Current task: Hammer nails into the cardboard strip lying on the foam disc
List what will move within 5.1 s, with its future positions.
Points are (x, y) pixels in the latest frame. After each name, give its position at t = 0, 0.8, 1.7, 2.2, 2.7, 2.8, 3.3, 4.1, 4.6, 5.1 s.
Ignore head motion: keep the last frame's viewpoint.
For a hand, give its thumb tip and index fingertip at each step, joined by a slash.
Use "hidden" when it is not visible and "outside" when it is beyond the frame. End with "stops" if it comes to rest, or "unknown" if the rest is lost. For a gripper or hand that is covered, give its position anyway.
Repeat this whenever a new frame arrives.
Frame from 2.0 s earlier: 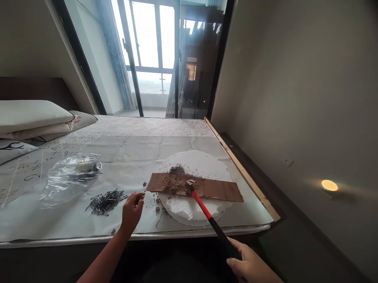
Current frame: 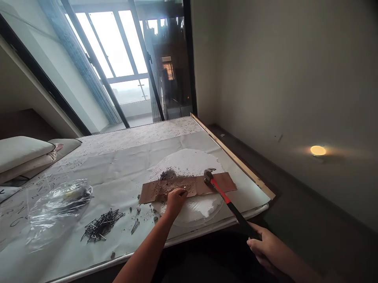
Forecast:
red and black claw hammer: (228, 202) (228, 201) (209, 213) (211, 212) (210, 209) (213, 206) (224, 208) (223, 204) stops
small steel nail: hidden hidden hidden hidden hidden hidden (135, 228) (176, 194) (191, 189) (191, 189)
left hand: (186, 192)/(188, 193) (189, 192)/(191, 192) (189, 196)/(192, 197) (189, 197)/(191, 196) (161, 198)/(164, 193) (147, 204)/(150, 199) (134, 230)/(136, 233) (178, 195)/(179, 196) (192, 189)/(193, 193) (192, 190)/(194, 192)
right hand: (247, 241)/(236, 224) (248, 240)/(237, 223) (232, 259)/(222, 234) (231, 259)/(221, 234) (228, 256)/(219, 234) (232, 251)/(225, 231) (242, 246)/(235, 234) (244, 243)/(232, 223) stops

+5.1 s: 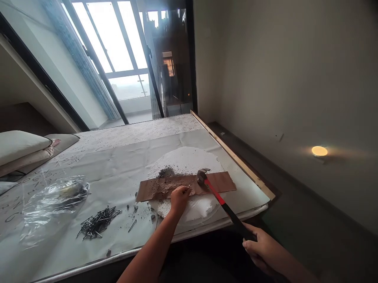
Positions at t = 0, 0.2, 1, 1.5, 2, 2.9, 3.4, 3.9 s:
red and black claw hammer: (223, 203) (223, 203) (220, 205) (215, 205) (217, 205) (216, 206) (214, 213) hidden
left hand: (191, 189)/(192, 191) (190, 189)/(192, 191) (190, 191)/(193, 192) (190, 191)/(193, 192) (190, 192)/(193, 193) (188, 195)/(191, 193) (158, 197)/(161, 192) (130, 231)/(133, 232)
right hand: (245, 245)/(232, 222) (245, 245)/(232, 223) (242, 251)/(230, 227) (238, 256)/(228, 229) (237, 257)/(227, 230) (239, 260)/(226, 231) (236, 260)/(223, 236) unknown

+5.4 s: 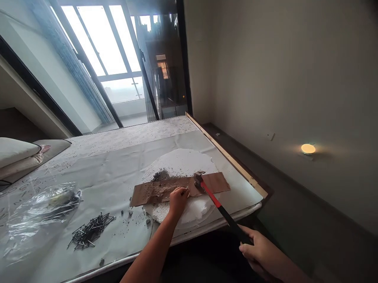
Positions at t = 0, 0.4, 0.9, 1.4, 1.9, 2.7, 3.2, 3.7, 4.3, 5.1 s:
red and black claw hammer: (219, 206) (217, 208) (210, 212) (213, 206) (216, 205) (212, 198) (197, 176) (197, 177) stops
left hand: (188, 190)/(190, 194) (189, 192)/(191, 195) (188, 194)/(191, 197) (187, 196)/(191, 198) (188, 197)/(192, 200) (165, 212)/(170, 206) (164, 211)/(164, 201) (164, 212)/(163, 201) (164, 216)/(166, 205) (163, 213)/(166, 202)
right hand: (241, 249)/(229, 225) (239, 254)/(230, 228) (234, 263)/(223, 234) (235, 260)/(226, 231) (235, 260)/(230, 233) (229, 236)/(224, 214) (212, 191)/(207, 178) (209, 194)/(207, 182) (167, 204)/(169, 201) unknown

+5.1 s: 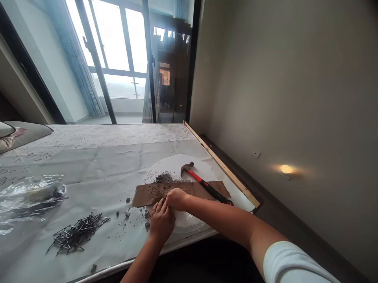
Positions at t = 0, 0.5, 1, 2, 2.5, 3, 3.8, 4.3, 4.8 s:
left hand: (171, 214)/(173, 203) (170, 214)/(172, 203) (170, 214)/(173, 204) (172, 213)/(177, 208) (172, 213)/(177, 204) (172, 214)/(177, 209) (169, 202)/(169, 197) (169, 201)/(169, 196) (170, 199)/(171, 192)

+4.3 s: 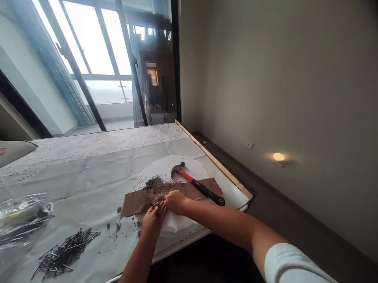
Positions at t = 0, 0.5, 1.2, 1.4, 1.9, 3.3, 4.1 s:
left hand: (159, 208)/(159, 203) (159, 206)/(160, 199) (167, 208)/(166, 202) (163, 210)/(164, 201) (165, 212)/(163, 204) stops
right hand: (169, 210)/(170, 207) (168, 203)/(170, 200) (165, 205)/(166, 203) (169, 200)/(169, 196) (172, 211)/(172, 208) (171, 206)/(173, 201) (169, 196)/(172, 194)

